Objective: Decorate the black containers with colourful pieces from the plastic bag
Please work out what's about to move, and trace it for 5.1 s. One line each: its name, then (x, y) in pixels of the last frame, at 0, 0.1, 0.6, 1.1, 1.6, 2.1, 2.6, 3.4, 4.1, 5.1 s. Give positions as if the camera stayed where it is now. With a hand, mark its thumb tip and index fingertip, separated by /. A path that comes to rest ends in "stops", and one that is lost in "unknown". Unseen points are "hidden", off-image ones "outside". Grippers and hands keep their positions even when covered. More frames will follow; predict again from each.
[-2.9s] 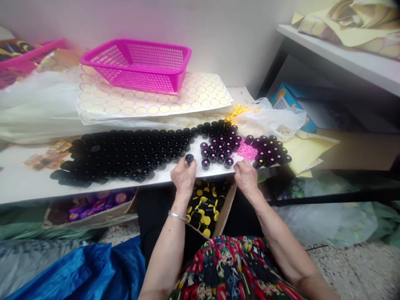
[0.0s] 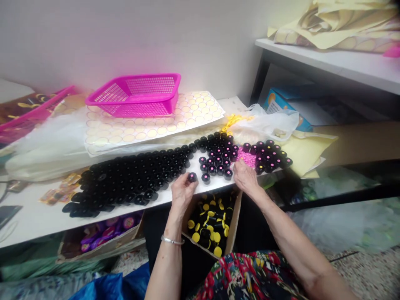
small round black container: hidden hidden hidden (198, 142) (184, 157) (191, 184) (208, 202) (208, 207) (206, 205) (208, 209)
left hand: (196, 181)/(194, 175) (199, 179)/(197, 175) (195, 153)/(198, 150) (203, 149)/(203, 147) (190, 160)/(186, 152) (195, 187)/(190, 179) (211, 206)/(211, 200) (209, 211)/(212, 202) (213, 210)/(211, 203) (210, 213)/(212, 204)
right hand: (237, 170)/(233, 168) (237, 171)/(233, 168) (236, 170)/(232, 170) (236, 170)/(232, 169) (236, 169)/(234, 169) (236, 169)/(233, 170) (219, 202)/(215, 203) (213, 209)/(207, 210) (212, 208)/(207, 208) (218, 192)/(212, 200)

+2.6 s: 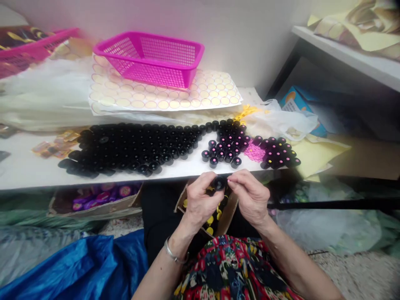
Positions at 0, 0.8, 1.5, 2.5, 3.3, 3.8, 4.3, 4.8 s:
small round black container: (219, 182) (217, 187) (214, 186) (213, 190) (212, 197) (200, 190) (203, 190) (194, 188)
left hand: (220, 187)/(222, 181) (218, 191)/(223, 183) (220, 191)/(220, 185) (214, 194)/(218, 187) (220, 193)/(216, 192) (217, 190)/(205, 187) (220, 193)/(210, 189) (211, 192)/(200, 187)
right hand: (233, 183)/(229, 183) (225, 189)/(217, 190) (223, 189)/(218, 188) (224, 177)/(218, 183) (238, 177)/(220, 182) (220, 197)/(216, 196) (223, 194)/(220, 197) (232, 183)/(233, 182)

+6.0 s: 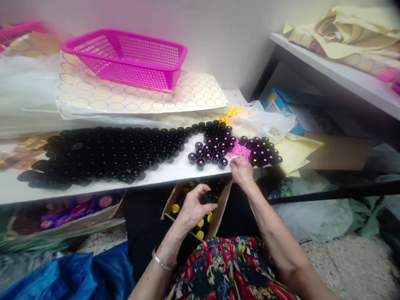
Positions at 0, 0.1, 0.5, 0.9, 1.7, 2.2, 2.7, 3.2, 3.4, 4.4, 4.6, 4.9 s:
small round black container: (208, 197) (208, 198) (208, 198) (212, 195) (208, 195) (185, 171) (191, 162) stops
small round black container: hidden hidden hidden hidden hidden hidden hidden (191, 130) (193, 127) (178, 169) stops
left hand: (217, 205)/(211, 194) (218, 205)/(212, 194) (218, 206)/(212, 195) (220, 202)/(218, 192) (220, 201)/(218, 191) (193, 175)/(188, 168) (194, 168)/(191, 163) (187, 137)/(189, 136) (194, 130)/(195, 130) (178, 173)/(180, 167) (181, 172)/(179, 163) (187, 172)/(181, 165)
right hand: (234, 163)/(230, 166) (234, 163)/(230, 165) (233, 162)/(230, 165) (224, 190)/(222, 194) (216, 194)/(211, 196) (226, 173)/(227, 169) (225, 171)/(228, 160) (233, 159)/(228, 160) (234, 160)/(229, 160) (231, 163)/(228, 165) (230, 160)/(227, 164) (231, 159)/(229, 162)

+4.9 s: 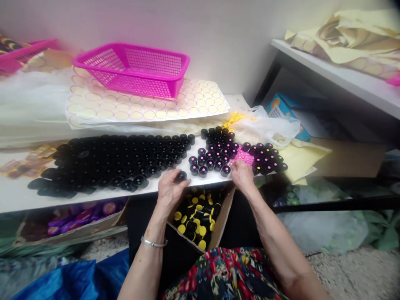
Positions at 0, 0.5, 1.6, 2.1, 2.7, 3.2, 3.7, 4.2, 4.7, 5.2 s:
small round black container: (181, 177) (181, 177) (205, 203) (205, 203) (204, 202) (202, 196) (183, 176) stops
left hand: (189, 180)/(184, 173) (189, 180)/(182, 169) (207, 208)/(211, 201) (208, 207)/(211, 200) (207, 205)/(210, 200) (210, 200)/(206, 194) (192, 178)/(183, 171) (189, 151)/(187, 148) (203, 135)/(205, 134) (203, 130)/(203, 124)
right hand: (234, 167)/(232, 169) (235, 166)/(233, 170) (210, 204)/(206, 206) (210, 202)/(206, 206) (207, 200)/(203, 206) (219, 192)/(217, 192) (236, 164)/(232, 166) (236, 171)/(232, 170) stops

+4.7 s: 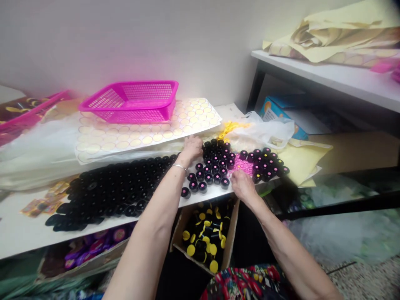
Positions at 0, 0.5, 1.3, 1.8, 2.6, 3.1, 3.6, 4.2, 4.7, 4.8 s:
small round black container: (200, 146) (194, 143) (208, 200) (207, 204) (207, 207) (206, 215) (206, 224) (207, 233) stops
left hand: (199, 150)/(201, 149) (197, 147)/(196, 141) (216, 204)/(217, 194) (214, 207)/(217, 197) (219, 215)/(215, 200) (222, 214)/(226, 207) (215, 224)/(214, 216) (220, 226)/(221, 226) (217, 224)/(216, 222) (218, 224)/(217, 222)
right hand: (234, 179)/(231, 181) (236, 180)/(231, 181) (217, 200)/(212, 203) (217, 202)/(212, 206) (216, 203)/(212, 207) (225, 191)/(220, 201) (236, 193)/(212, 203) (223, 214)/(218, 211) (220, 230)/(209, 228) (221, 231)/(210, 227)

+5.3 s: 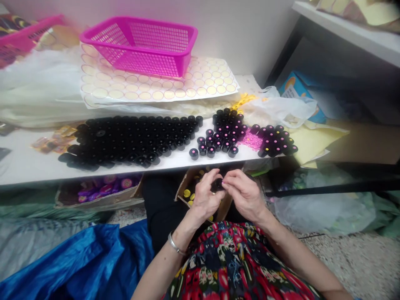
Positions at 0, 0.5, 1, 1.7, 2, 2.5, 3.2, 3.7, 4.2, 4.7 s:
small round black container: (217, 185) (218, 186) (215, 184) (181, 141) (202, 117) (209, 124) hidden hidden hidden hidden
left hand: (225, 189)/(221, 171) (225, 191)/(222, 171) (230, 190)/(220, 172) (193, 144)/(188, 135) (207, 125)/(206, 119) (208, 125)/(211, 122) (208, 126)/(210, 125) (211, 124)/(212, 121) (213, 127)/(217, 120) (217, 124)/(213, 122)
right hand: (227, 185)/(220, 185) (226, 187)/(219, 189) (224, 184)/(217, 182) (225, 176)/(223, 177) (232, 175)/(230, 177) (244, 151)/(239, 152) (238, 145)/(231, 144) (239, 146)/(232, 144) (235, 145)/(231, 145) (239, 145)/(236, 147)

